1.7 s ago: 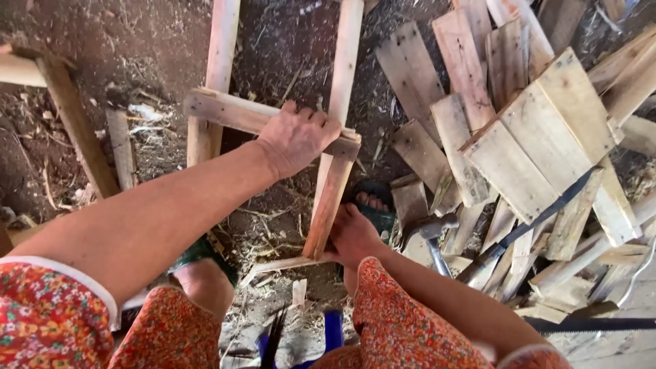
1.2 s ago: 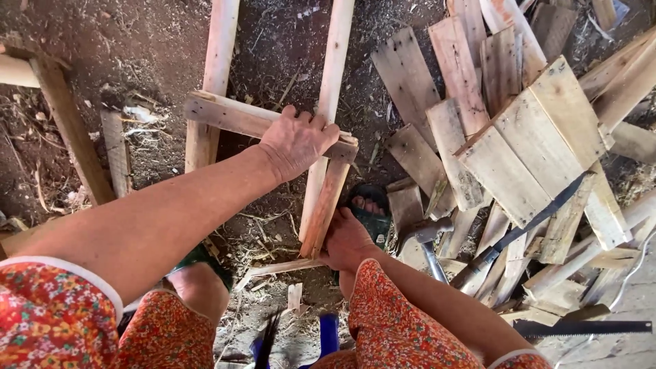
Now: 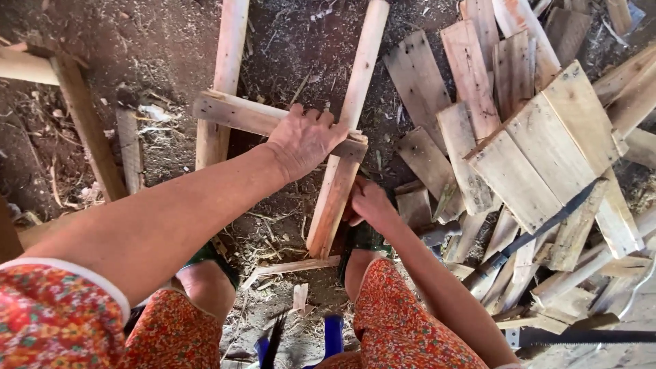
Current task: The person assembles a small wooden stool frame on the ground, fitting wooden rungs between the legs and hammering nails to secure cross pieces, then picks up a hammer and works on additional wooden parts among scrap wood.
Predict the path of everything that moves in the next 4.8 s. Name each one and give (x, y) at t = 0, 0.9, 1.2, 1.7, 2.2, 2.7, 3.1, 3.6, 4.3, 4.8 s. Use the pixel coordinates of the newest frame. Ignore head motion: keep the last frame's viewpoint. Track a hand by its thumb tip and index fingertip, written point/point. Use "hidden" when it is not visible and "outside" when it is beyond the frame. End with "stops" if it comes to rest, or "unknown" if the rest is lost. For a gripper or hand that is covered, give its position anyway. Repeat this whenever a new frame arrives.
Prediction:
U-shaped brown wooden frame: (280, 126) (297, 102) (301, 94) (283, 101) (274, 114) (266, 121) (264, 126) (264, 125) (269, 120) (270, 121)
H-shaped pale wooden frame: (279, 112) (277, 94) (277, 94) (277, 94) (277, 94) (267, 111) stops
left hand: (319, 135)/(338, 129) (244, 219)/(252, 205) (217, 224)/(213, 233) (196, 214)/(180, 194) (274, 271)/(271, 288) (293, 248)/(297, 243) (290, 250)/(296, 246) (282, 251)/(288, 249) (296, 245)/(302, 242) (294, 243)/(301, 242)
right hand: (345, 184)/(345, 188) (355, 197)/(355, 173) (350, 202)/(354, 179) (348, 201)/(352, 175) (351, 157)/(364, 130) (346, 158)/(344, 123) (342, 160)/(336, 123) (343, 160)/(347, 119) (346, 156)/(343, 124) (353, 155)/(345, 121)

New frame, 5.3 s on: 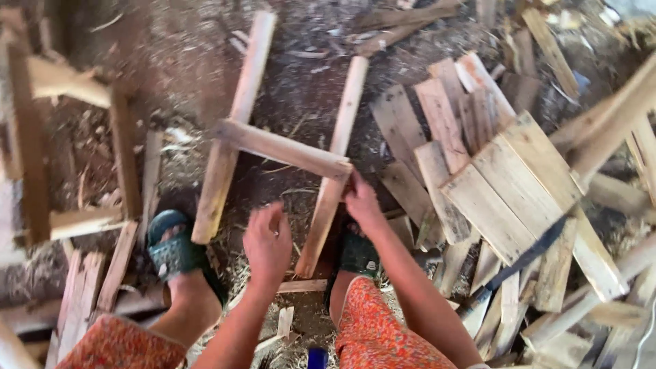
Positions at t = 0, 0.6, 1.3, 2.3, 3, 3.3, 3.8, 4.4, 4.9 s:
U-shaped brown wooden frame: (284, 151) (276, 158) (270, 152) (286, 152) (275, 155) (274, 145) (279, 145) (274, 148) (266, 147)
left hand: (285, 221)/(285, 208) (293, 178)/(304, 166) (285, 167)/(301, 157) (301, 173)/(313, 142) (308, 249)/(298, 264) (294, 249)/(300, 257) (300, 253)/(300, 256) (303, 255)/(292, 254) (210, 235)/(209, 239)
right hand: (349, 195)/(345, 167) (346, 200)/(346, 179) (353, 205)/(347, 188) (347, 207)/(347, 193) (338, 225)/(332, 219) (334, 221)/(329, 216) (329, 218)/(336, 209) (322, 219)/(335, 205) (316, 222)/(329, 205)

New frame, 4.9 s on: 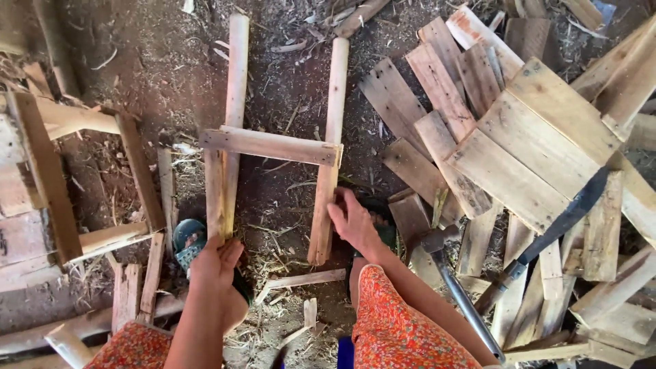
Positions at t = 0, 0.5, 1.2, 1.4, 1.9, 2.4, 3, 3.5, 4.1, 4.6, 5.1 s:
U-shaped brown wooden frame: (270, 148) (278, 147) (278, 145) (274, 144) (273, 141) (275, 144) (281, 139) (279, 147) (283, 146) stops
left hand: (232, 236)/(235, 240) (220, 234)/(227, 240) (219, 240)/(215, 252) (236, 204)/(228, 190) (322, 173)/(335, 142) (311, 170)/(338, 133) (299, 159)/(308, 119) (216, 149)/(239, 112) (218, 138)/(240, 118) (234, 141)/(244, 121) (233, 148)/(245, 126)
right hand: (323, 213)/(339, 194) (326, 210)/(339, 190) (337, 205)/(342, 186) (338, 204)/(343, 185) (347, 206)/(344, 186) (349, 199)/(346, 180) (352, 194)/(349, 176) (353, 202)/(347, 187) (354, 202)/(348, 188) (340, 200)/(343, 190) (343, 196)/(343, 193)

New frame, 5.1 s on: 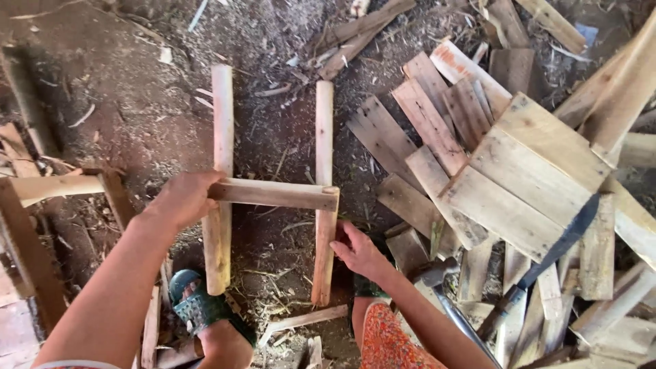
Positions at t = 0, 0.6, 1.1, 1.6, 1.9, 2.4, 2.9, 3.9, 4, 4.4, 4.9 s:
U-shaped brown wooden frame: (271, 194) (266, 194) (263, 190) (262, 190) (266, 191) (268, 190) (268, 189) (453, 76) (558, 65) (586, 102) (586, 102)
left hand: (213, 205)/(223, 179) (312, 283)/(325, 292) (312, 282)/(322, 287) (311, 283)/(322, 289) (313, 284)/(323, 289) (291, 294)/(297, 291) (211, 285)/(218, 284) (331, 151)/(344, 110) (322, 170)/(324, 137) (307, 196)/(328, 179) (315, 202)/(329, 173)
right hand: (334, 240)/(334, 233) (335, 250)/(331, 228) (334, 251)/(331, 228) (334, 251)/(331, 230) (336, 250)/(333, 232) (337, 251)/(335, 230) (334, 251)/(333, 229) (519, 175)/(527, 194) (539, 180)/(553, 185) (439, 221)/(437, 206) (329, 205)/(346, 178)

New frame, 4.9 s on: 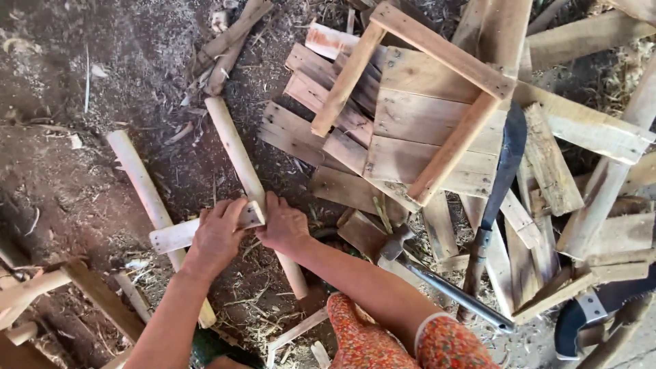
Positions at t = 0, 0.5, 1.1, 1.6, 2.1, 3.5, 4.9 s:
H-shaped pale wooden frame: (205, 229) (206, 226) (198, 229) (196, 231) (197, 232) (179, 249) (203, 232)
claw hammer with metal handle: (443, 285) (443, 285) (443, 285) (443, 285) (443, 285) (401, 250) (442, 272)
left hand: (243, 234)/(247, 202) (246, 228)/(250, 198) (246, 230)/(245, 195) (246, 231)/(245, 200) (249, 233)/(245, 201) (186, 250)/(162, 235) (252, 233)/(245, 200)
right hand: (261, 231)/(272, 198) (270, 226)/(278, 192) (382, 252)/(378, 238) (270, 251)/(280, 212) (289, 255)/(289, 220) (376, 262)/(380, 235) (309, 310)/(292, 284)

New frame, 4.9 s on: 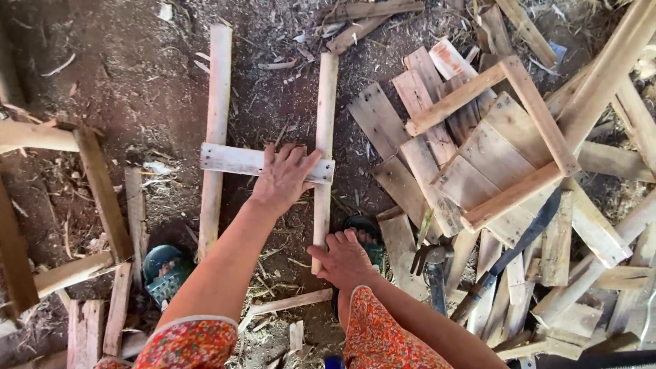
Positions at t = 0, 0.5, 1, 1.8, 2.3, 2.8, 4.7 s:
left hand: (309, 185)/(320, 153) (309, 184)/(318, 155) (311, 178)/(316, 154) (310, 184)/(316, 157) (305, 183)/(313, 157) (295, 180)/(298, 144) (237, 225)/(260, 194)
right hand: (318, 277)/(313, 248) (318, 276)/(316, 249) (317, 273)/(315, 246) (319, 238)/(326, 213) (315, 211)/(328, 196) (325, 221)/(332, 204) (492, 198)/(542, 201)

